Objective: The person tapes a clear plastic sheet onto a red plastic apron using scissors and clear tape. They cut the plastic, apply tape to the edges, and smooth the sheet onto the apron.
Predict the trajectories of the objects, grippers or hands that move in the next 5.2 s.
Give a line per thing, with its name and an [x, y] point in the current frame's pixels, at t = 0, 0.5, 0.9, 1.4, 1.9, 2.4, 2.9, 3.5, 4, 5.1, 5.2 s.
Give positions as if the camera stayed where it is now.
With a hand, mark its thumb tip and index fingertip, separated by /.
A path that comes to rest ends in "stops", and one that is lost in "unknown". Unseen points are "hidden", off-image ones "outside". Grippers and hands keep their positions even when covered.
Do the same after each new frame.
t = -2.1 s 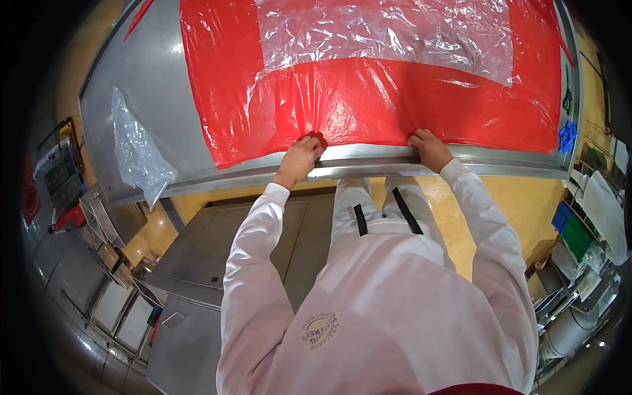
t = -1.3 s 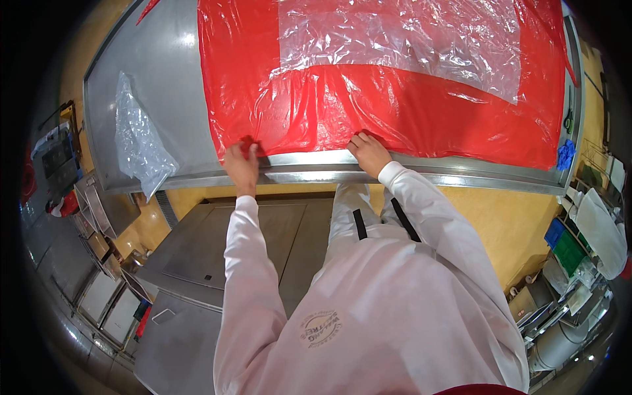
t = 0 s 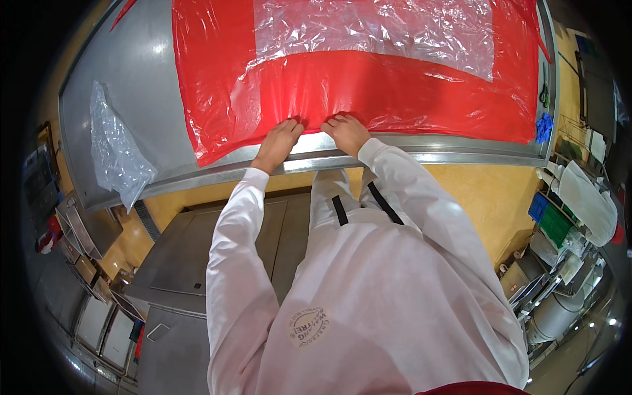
red plastic apron: [351, 65] [346, 67] [354, 60] [362, 57] [363, 52] [380, 52] [370, 22] stops
clear plastic sheet: [117, 153] [117, 153] [117, 153] [117, 153] [117, 153] [117, 153] [117, 153] [117, 153] [113, 185] [399, 115] [409, 120]
left hand: [295, 137]/[298, 129] [238, 158]/[246, 148] [243, 157]/[249, 150] [373, 137]/[367, 126] [359, 134]/[357, 133] [400, 154]/[395, 139] [432, 155]/[428, 140] [147, 200]/[153, 198] [160, 169]/[159, 168] [236, 32]/[237, 35] outside
right hand: [334, 134]/[328, 129] [335, 142]/[327, 138] [393, 132]/[387, 127] [434, 132]/[431, 129] [438, 135]/[433, 133] [506, 142]/[505, 142] [466, 133]/[466, 126] [406, 145]/[408, 138] [275, 128]/[275, 122] [534, 178]/[533, 184] [534, 187]/[531, 195]

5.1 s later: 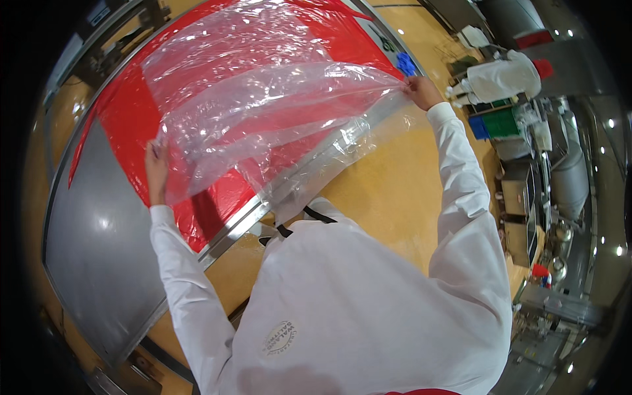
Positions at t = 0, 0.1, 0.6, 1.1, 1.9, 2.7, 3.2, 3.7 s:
clear plastic sheet: [281, 128] [288, 127] [311, 97] [288, 94] [320, 81] [323, 120] [295, 131] [216, 32]
left hand: [165, 142]/[166, 145] [164, 114]/[164, 116] [187, 72]/[174, 79] [183, 133]/[178, 137] [229, 171]/[229, 166] [268, 188]/[275, 192] [184, 192]/[181, 188] [364, 52]/[366, 29]
right hand: [401, 88]/[406, 91] [410, 93]/[416, 101] [397, 48]/[400, 56] [337, 96]/[338, 96] [389, 91]/[379, 97] [422, 113]/[426, 116] [401, 104]/[404, 106] [318, 4]/[305, 14]

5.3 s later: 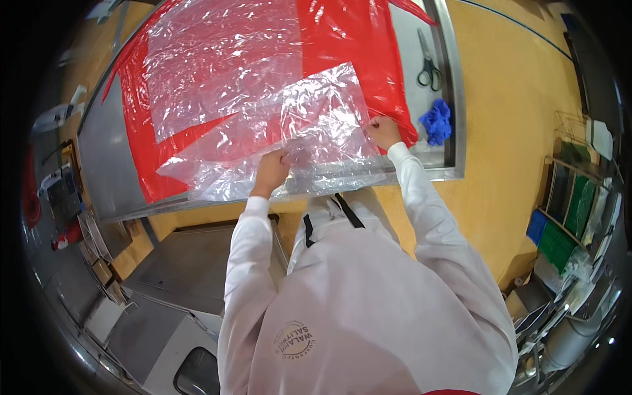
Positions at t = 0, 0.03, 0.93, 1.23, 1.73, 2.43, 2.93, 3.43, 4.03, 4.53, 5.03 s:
clear plastic sheet: [286, 143] [288, 141] [283, 155] [291, 130] [313, 112] [317, 125] [343, 128] [376, 201] [344, 185] [319, 146] [303, 129]
black and green scissors: [428, 66] [428, 66] [428, 66] [428, 66] [428, 66] [453, 165] [423, 288] [399, 279] [428, 244] [437, 240] [436, 224]
left hand: [290, 166]/[286, 141] [289, 172]/[285, 147] [303, 250]/[303, 240] [360, 231]/[358, 199] [363, 175]/[347, 163] [377, 204]/[402, 194] [375, 239]/[376, 231] [412, 233]/[409, 228] [398, 245]/[409, 223] [241, 124]/[233, 117] [224, 106]/[219, 103]
right hand: [367, 125]/[370, 127] [370, 126]/[372, 128] [387, 116]/[387, 118] [369, 79]/[365, 70] [428, 62]/[435, 61] [446, 179]/[438, 174] [399, 289]/[403, 285] [385, 289]/[391, 282] [401, 246]/[410, 238] [417, 237]/[424, 234] [419, 225]/[425, 225]

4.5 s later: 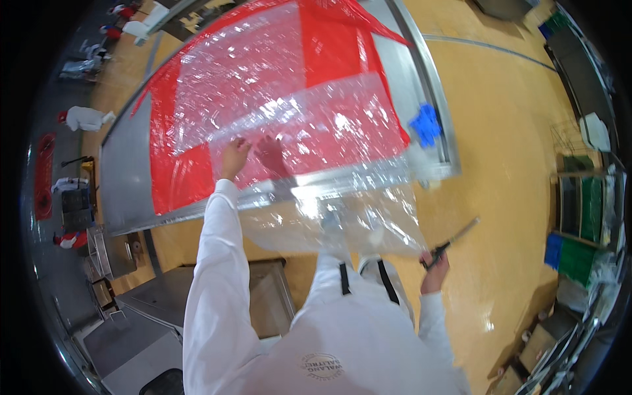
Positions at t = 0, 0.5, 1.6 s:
clear plastic sheet: [321, 163] [306, 149] [291, 131]
black and green scissors: [446, 246] [440, 217] [426, 192]
left hand: [251, 143]/[245, 138] [239, 134]/[235, 131] [217, 202]/[206, 216]
right hand: [425, 253]/[433, 251] [425, 234]/[431, 234] [413, 213]/[422, 215]

